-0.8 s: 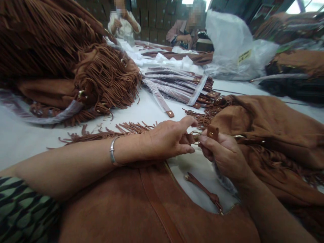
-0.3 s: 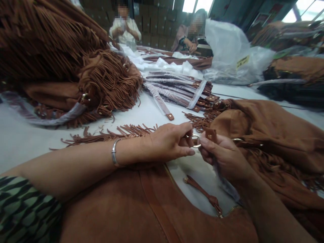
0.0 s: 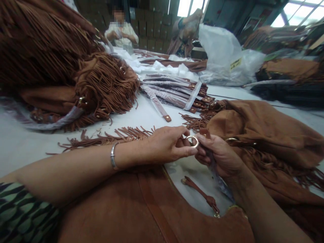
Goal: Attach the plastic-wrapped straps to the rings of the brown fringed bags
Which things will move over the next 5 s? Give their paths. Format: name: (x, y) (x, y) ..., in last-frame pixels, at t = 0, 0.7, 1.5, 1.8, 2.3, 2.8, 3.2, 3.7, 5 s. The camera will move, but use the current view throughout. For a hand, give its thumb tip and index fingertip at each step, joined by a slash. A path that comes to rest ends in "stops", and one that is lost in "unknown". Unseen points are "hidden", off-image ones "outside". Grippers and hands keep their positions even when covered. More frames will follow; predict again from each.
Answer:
brown suede fringed bag: (139, 205) (139, 202) (139, 192) (137, 188) (136, 194) (135, 195) (135, 197) (133, 199) (136, 195)
plastic-wrapped brown strap: (221, 182) (230, 180) (227, 182) (214, 182) (213, 183) (212, 184) (211, 186) (216, 178) (216, 184)
left hand: (194, 152)/(188, 143) (195, 150)/(185, 145) (187, 145)/(194, 134) (188, 145)/(192, 134) (195, 131)/(180, 144) (190, 135)/(187, 141) (187, 140)/(186, 149) (184, 138)/(179, 147) (186, 154)/(190, 147)
right hand: (196, 135)/(200, 143) (205, 140)/(204, 152) (198, 141)/(198, 148) (189, 137)/(194, 145) (190, 144)/(197, 155) (187, 144)/(194, 152) (185, 144)/(194, 152) (198, 136)/(194, 148) (195, 142)/(202, 147)

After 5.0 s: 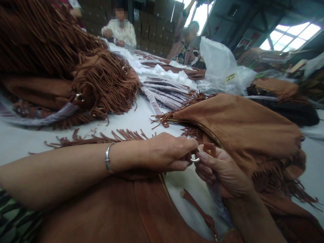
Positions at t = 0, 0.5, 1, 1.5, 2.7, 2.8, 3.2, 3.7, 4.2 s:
plastic-wrapped brown strap: (218, 197) (220, 194) (215, 196) (210, 195) (206, 193) stops
left hand: (187, 163)/(191, 156) (187, 159)/(183, 154) (186, 166)/(182, 158) (190, 168)/(183, 158) (192, 164)/(183, 153) (191, 163)/(183, 152) (192, 164)/(183, 158) (195, 169)/(183, 161) (196, 174)/(183, 165)
right hand: (197, 152)/(202, 157) (210, 139)/(198, 154) (193, 144)/(194, 153) (192, 144)/(192, 150) (193, 141)/(192, 144) (193, 140)/(191, 144) (193, 141)/(191, 146) (196, 143)/(194, 146) (199, 147)/(195, 151)

